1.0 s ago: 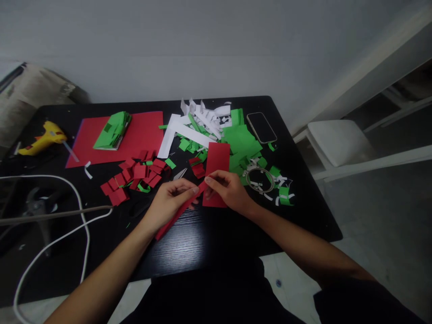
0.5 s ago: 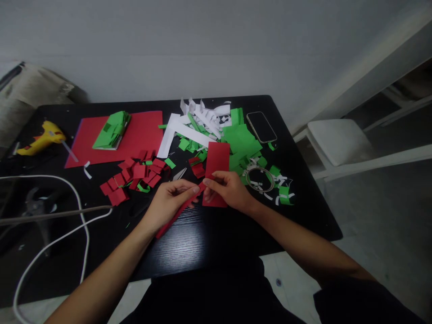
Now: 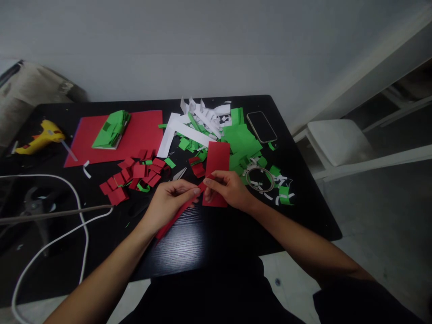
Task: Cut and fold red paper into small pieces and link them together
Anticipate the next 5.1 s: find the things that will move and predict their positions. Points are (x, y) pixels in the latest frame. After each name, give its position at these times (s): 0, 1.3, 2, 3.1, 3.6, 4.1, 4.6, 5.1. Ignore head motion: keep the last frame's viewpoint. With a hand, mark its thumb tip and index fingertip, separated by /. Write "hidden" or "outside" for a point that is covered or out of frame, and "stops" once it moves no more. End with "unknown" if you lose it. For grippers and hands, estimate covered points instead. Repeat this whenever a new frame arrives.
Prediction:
creased red paper strip: (184, 208) (181, 212) (181, 213) (186, 207) (188, 205) (191, 200) (193, 198) (197, 192)
right hand: (203, 179)/(206, 189) (202, 182)/(205, 186) (208, 175)/(206, 181) (197, 184)/(203, 198) (200, 182)/(204, 195) (204, 176)/(207, 190) (199, 182)/(208, 196) (202, 178)/(208, 188)

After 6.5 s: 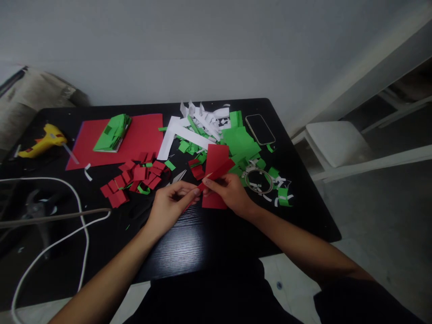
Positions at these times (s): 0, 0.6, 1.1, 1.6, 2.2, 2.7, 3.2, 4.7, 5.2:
creased red paper strip: (207, 183) (209, 182) (211, 179) (212, 180) (213, 178) (214, 177) (214, 178) (221, 168) (218, 171)
left hand: (201, 191)/(200, 191) (202, 191)/(200, 191) (200, 189)/(198, 186) (200, 191)/(200, 185) (200, 188)/(198, 191) (199, 187)/(197, 190) (199, 188)/(198, 192) (194, 183)/(191, 188) (196, 186)/(194, 189)
right hand: (202, 179)/(203, 185) (201, 182)/(204, 188) (204, 177)/(205, 182) (200, 184)/(200, 190) (201, 182)/(201, 188) (201, 181)/(202, 187) (197, 189)/(199, 192) (208, 172)/(210, 179) (203, 178)/(205, 186)

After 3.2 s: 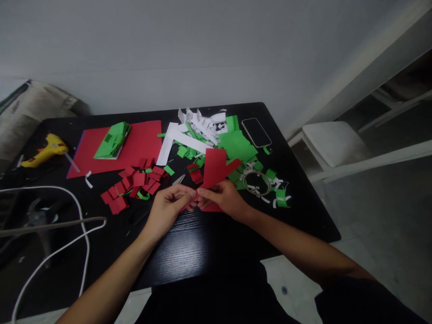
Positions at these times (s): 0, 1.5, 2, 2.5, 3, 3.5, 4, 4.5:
creased red paper strip: (212, 182) (219, 172) (216, 175) (213, 180) (212, 177) (212, 171) (219, 163) (201, 207)
left hand: (198, 192)/(197, 196) (192, 188)/(190, 192) (194, 190)/(193, 193) (198, 192)/(196, 195) (195, 191)/(194, 195) (190, 187)/(189, 190) (179, 182)/(178, 184) (203, 203)/(200, 194)
right hand: (196, 193)/(197, 196) (206, 176)/(208, 183) (201, 182)/(203, 190) (197, 190)/(199, 194) (212, 170)/(219, 177) (232, 150)/(239, 157) (244, 143)/(251, 150) (208, 176)/(217, 179)

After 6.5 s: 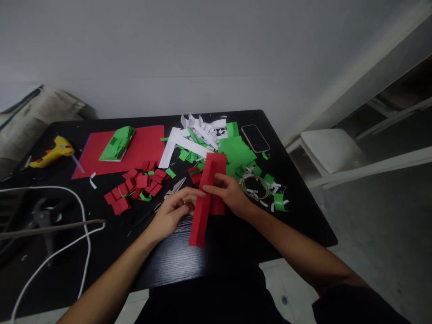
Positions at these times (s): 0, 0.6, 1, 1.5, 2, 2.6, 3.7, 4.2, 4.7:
creased red paper strip: (203, 203) (207, 194) (204, 188) (201, 188) (201, 187) (199, 189) (198, 190) (198, 185) (198, 184)
left hand: (198, 205)/(204, 197) (208, 213)/(209, 216) (199, 195)/(198, 199) (197, 191)/(195, 202) (194, 193)/(192, 203) (197, 196)/(193, 205) (194, 194)/(192, 186) (188, 187)/(179, 185) (187, 186)/(180, 181)
right hand: (203, 188)/(204, 185) (209, 179)/(213, 174) (208, 183)/(211, 176) (210, 183)/(206, 180) (209, 177)/(207, 181) (207, 180)/(205, 182) (208, 178)/(206, 181) (210, 175)/(209, 179) (210, 176)/(209, 179)

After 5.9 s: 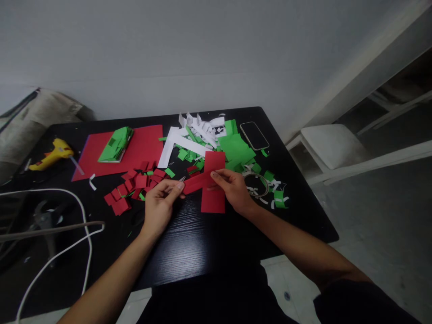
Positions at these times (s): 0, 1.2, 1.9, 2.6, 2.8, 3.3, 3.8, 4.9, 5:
creased red paper strip: (197, 183) (196, 184) (193, 187) (203, 196) stops
left hand: (184, 184)/(183, 186) (185, 184)/(185, 191) (179, 181)/(178, 187) (190, 193)/(191, 181) (190, 193)/(191, 181) (188, 192)/(191, 185) (190, 194)/(191, 188) (187, 189)/(188, 191) (187, 189)/(187, 190)
right hand: (209, 173)/(209, 177) (208, 176)/(209, 182) (203, 187)/(205, 194) (197, 193)/(196, 200) (197, 194)/(196, 200) (197, 195)/(195, 200) (196, 197)/(195, 203) stops

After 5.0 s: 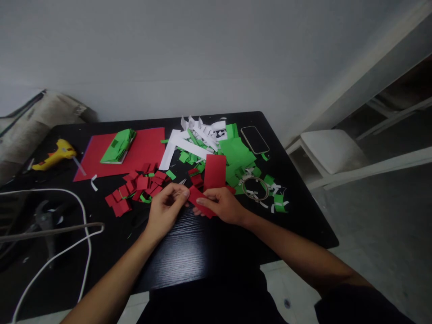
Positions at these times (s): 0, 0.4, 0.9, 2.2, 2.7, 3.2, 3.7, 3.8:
creased red paper strip: (203, 202) (204, 217) (204, 218) (197, 207) (203, 222) (197, 227) (195, 222) (197, 221)
left hand: (188, 192)/(188, 193) (196, 199)/(195, 204) (196, 198)/(194, 202) (188, 187)/(186, 196) (202, 201)/(198, 206) (196, 205)/(195, 209) (193, 198)/(189, 203) (195, 199)/(192, 204)
right hand: (195, 201)/(194, 206) (197, 203)/(198, 204) (200, 197)/(202, 200) (196, 215)/(198, 196) (200, 203)/(203, 203) (202, 206)/(203, 206) (200, 198)/(204, 198) (197, 201)/(203, 200)

